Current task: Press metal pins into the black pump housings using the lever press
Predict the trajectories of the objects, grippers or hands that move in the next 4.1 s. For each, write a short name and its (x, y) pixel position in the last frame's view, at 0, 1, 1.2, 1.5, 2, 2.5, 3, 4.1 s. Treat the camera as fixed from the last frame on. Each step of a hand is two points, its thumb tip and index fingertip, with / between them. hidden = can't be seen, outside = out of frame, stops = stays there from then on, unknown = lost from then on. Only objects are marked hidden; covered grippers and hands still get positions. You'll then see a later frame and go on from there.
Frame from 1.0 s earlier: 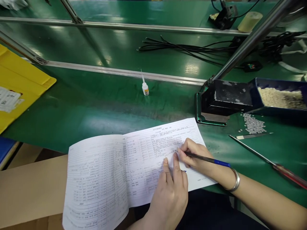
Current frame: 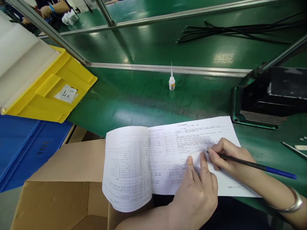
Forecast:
black and blue ballpoint pen: (250, 164) (245, 161) (248, 164) (246, 162) (243, 161) (243, 160) (251, 162) (259, 155)
right hand: (207, 151)/(216, 157) (207, 151)/(215, 155) (207, 151)/(215, 156) (207, 150)/(216, 156) (209, 150)/(218, 153) (208, 149)/(217, 152) (210, 149)/(219, 154) (216, 143)/(227, 149)

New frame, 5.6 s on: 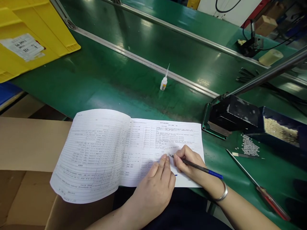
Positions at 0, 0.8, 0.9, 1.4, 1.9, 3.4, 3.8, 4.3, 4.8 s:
black and blue ballpoint pen: (197, 166) (198, 167) (198, 165) (200, 166) (199, 166) (207, 163) (206, 162) (197, 170) (197, 168)
right hand: (174, 157)/(180, 161) (175, 156)/(181, 160) (176, 156)/(181, 160) (177, 155)/(182, 160) (176, 155)/(181, 160) (182, 152)/(189, 158) (182, 152)/(188, 156) (175, 159)/(180, 163) (175, 158)/(181, 162)

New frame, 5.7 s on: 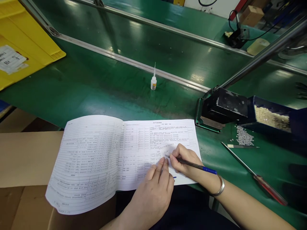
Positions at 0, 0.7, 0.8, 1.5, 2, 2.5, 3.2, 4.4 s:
black and blue ballpoint pen: (192, 164) (199, 164) (195, 164) (192, 166) (193, 166) (193, 164) stops

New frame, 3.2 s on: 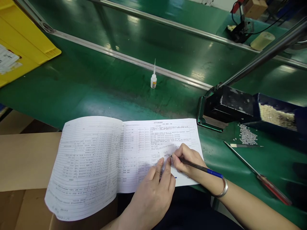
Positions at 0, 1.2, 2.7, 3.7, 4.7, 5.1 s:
black and blue ballpoint pen: (197, 166) (198, 165) (209, 153) (201, 166) stops
right hand: (173, 157)/(178, 160) (175, 156)/(180, 160) (182, 146)/(191, 151) (178, 158)/(183, 159) stops

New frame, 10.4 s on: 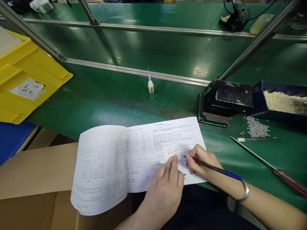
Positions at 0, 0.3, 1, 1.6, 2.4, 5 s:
black and blue ballpoint pen: (213, 167) (211, 167) (214, 167) (209, 163) (221, 190) (137, 152)
green clipboard with printed forms: (139, 160) (139, 160) (139, 160) (139, 160) (139, 160) (164, 155)
small white paper slip: (171, 151) (171, 151) (171, 151) (171, 151) (171, 151) (140, 156)
left hand: (178, 183)/(179, 172) (178, 181)/(179, 172) (178, 180)/(179, 174) (177, 180)/(179, 174) (179, 189)/(181, 190) (109, 159)/(114, 165)
right hand: (187, 157)/(193, 161) (187, 158)/(193, 161) (187, 158)/(193, 160) (186, 157)/(193, 160) (214, 187)/(215, 192) (135, 160)/(142, 168)

